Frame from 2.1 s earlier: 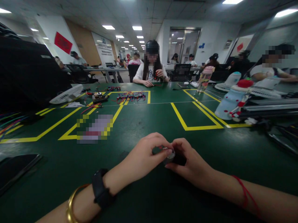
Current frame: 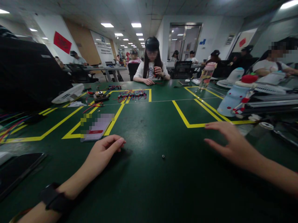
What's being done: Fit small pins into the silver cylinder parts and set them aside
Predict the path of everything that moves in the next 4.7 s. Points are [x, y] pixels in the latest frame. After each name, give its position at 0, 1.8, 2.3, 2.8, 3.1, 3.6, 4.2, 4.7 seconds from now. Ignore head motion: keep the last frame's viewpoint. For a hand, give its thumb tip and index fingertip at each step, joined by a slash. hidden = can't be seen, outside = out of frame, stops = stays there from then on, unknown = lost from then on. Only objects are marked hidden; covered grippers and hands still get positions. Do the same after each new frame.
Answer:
silver metal cylinder: [261, 131] [261, 131] [261, 131] [261, 131] [262, 128] [263, 128] [173, 151] [176, 151]
small dark metal pin: [163, 157] hidden hidden hidden hidden hidden [171, 147] [174, 146]
left hand: [124, 140]/[126, 144] [121, 139]/[123, 143] [121, 138]/[123, 142] [122, 140]/[124, 143] [122, 140]/[123, 144] [123, 140]/[124, 144] [124, 142]/[125, 146] [174, 147]/[178, 146]

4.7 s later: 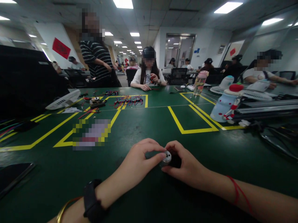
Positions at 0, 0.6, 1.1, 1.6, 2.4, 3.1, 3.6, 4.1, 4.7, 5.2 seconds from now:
silver metal cylinder: [167, 159] [167, 158] [167, 158] [168, 157] [247, 135] [244, 137] [244, 137] [244, 137] [239, 136] [244, 139]
small dark metal pin: [166, 154] [163, 160] [161, 165] [159, 164] [159, 164] [204, 134] hidden hidden hidden hidden
left hand: [166, 154]/[170, 153] [156, 153]/[157, 153] [160, 167]/[161, 164] [116, 143]/[119, 146] [111, 144]/[114, 147] [112, 145]/[115, 149] stops
right hand: [166, 172]/[165, 152] [168, 169]/[165, 154] [168, 168]/[164, 155] [167, 168]/[164, 154] [239, 136]/[252, 125] [207, 136]/[206, 134] [252, 129]/[258, 130] unknown

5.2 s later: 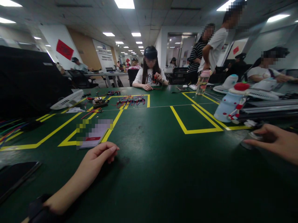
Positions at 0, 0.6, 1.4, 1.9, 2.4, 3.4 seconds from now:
silver metal cylinder: [251, 140] [216, 138] [170, 160] [175, 159] [175, 159] [254, 135]
small dark metal pin: hidden hidden [168, 156] [166, 160] [165, 164] [165, 164]
left hand: [116, 147]/[118, 150] [119, 147]/[119, 150] [165, 157]/[173, 154] [162, 163]/[165, 162] [139, 146]/[143, 146] [115, 141]/[118, 139]
right hand: [246, 142]/[255, 137] [216, 142]/[219, 133] [168, 175]/[167, 158] [175, 169]/[174, 159] [175, 170]/[174, 158] [246, 137]/[254, 132]

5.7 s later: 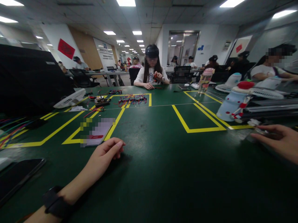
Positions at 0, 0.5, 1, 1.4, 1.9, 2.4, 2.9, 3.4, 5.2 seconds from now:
silver metal cylinder: [258, 134] [259, 134] [217, 137] [169, 156] [170, 156] [176, 154] [203, 137] [262, 133] [260, 135]
small dark metal pin: hidden hidden hidden hidden hidden [168, 162] [166, 162] [166, 162] [265, 127]
left hand: [122, 143]/[125, 146] [123, 144]/[125, 147] [123, 143]/[125, 146] [125, 144]/[126, 147] [172, 150]/[175, 151] [166, 163]/[169, 162] [121, 143]/[125, 146] [109, 147]/[113, 148] [113, 148]/[116, 151]
right hand: [253, 134]/[261, 131] [254, 134]/[262, 131] [217, 142]/[215, 130] [170, 170]/[165, 149] [170, 169]/[169, 153] [177, 161]/[176, 150] [202, 142]/[204, 131] [254, 132]/[263, 125] [266, 130]/[270, 130]

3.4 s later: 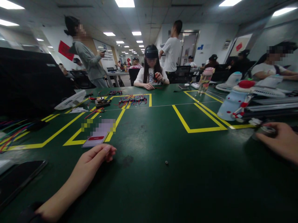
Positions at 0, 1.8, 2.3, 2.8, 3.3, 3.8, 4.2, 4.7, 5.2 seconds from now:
silver metal cylinder: [264, 133] [261, 134] [261, 134] [261, 134] [264, 133] [262, 128] [172, 156] stops
small dark metal pin: [167, 163] [266, 126] [266, 127] [268, 127] hidden hidden hidden [172, 153] [173, 151]
left hand: [109, 148]/[114, 149] [113, 150]/[116, 152] [113, 149]/[117, 152] [114, 149]/[117, 152] [113, 150]/[116, 151] [114, 149]/[117, 152] [111, 149]/[115, 152] [156, 149]/[160, 148] [169, 146]/[172, 150]
right hand: [256, 131]/[265, 124] [267, 129]/[272, 129] [269, 126]/[272, 125] [268, 129]/[275, 128] [258, 130]/[272, 129] [253, 129]/[265, 124] [177, 168]/[173, 152] [173, 170]/[171, 152] [174, 169]/[172, 153]

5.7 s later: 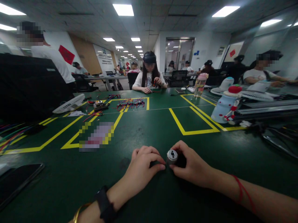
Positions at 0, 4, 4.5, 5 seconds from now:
silver metal cylinder: [172, 157] [258, 137] [261, 136] [262, 135]
left hand: [166, 168]/[167, 165] [112, 147]/[116, 149] stops

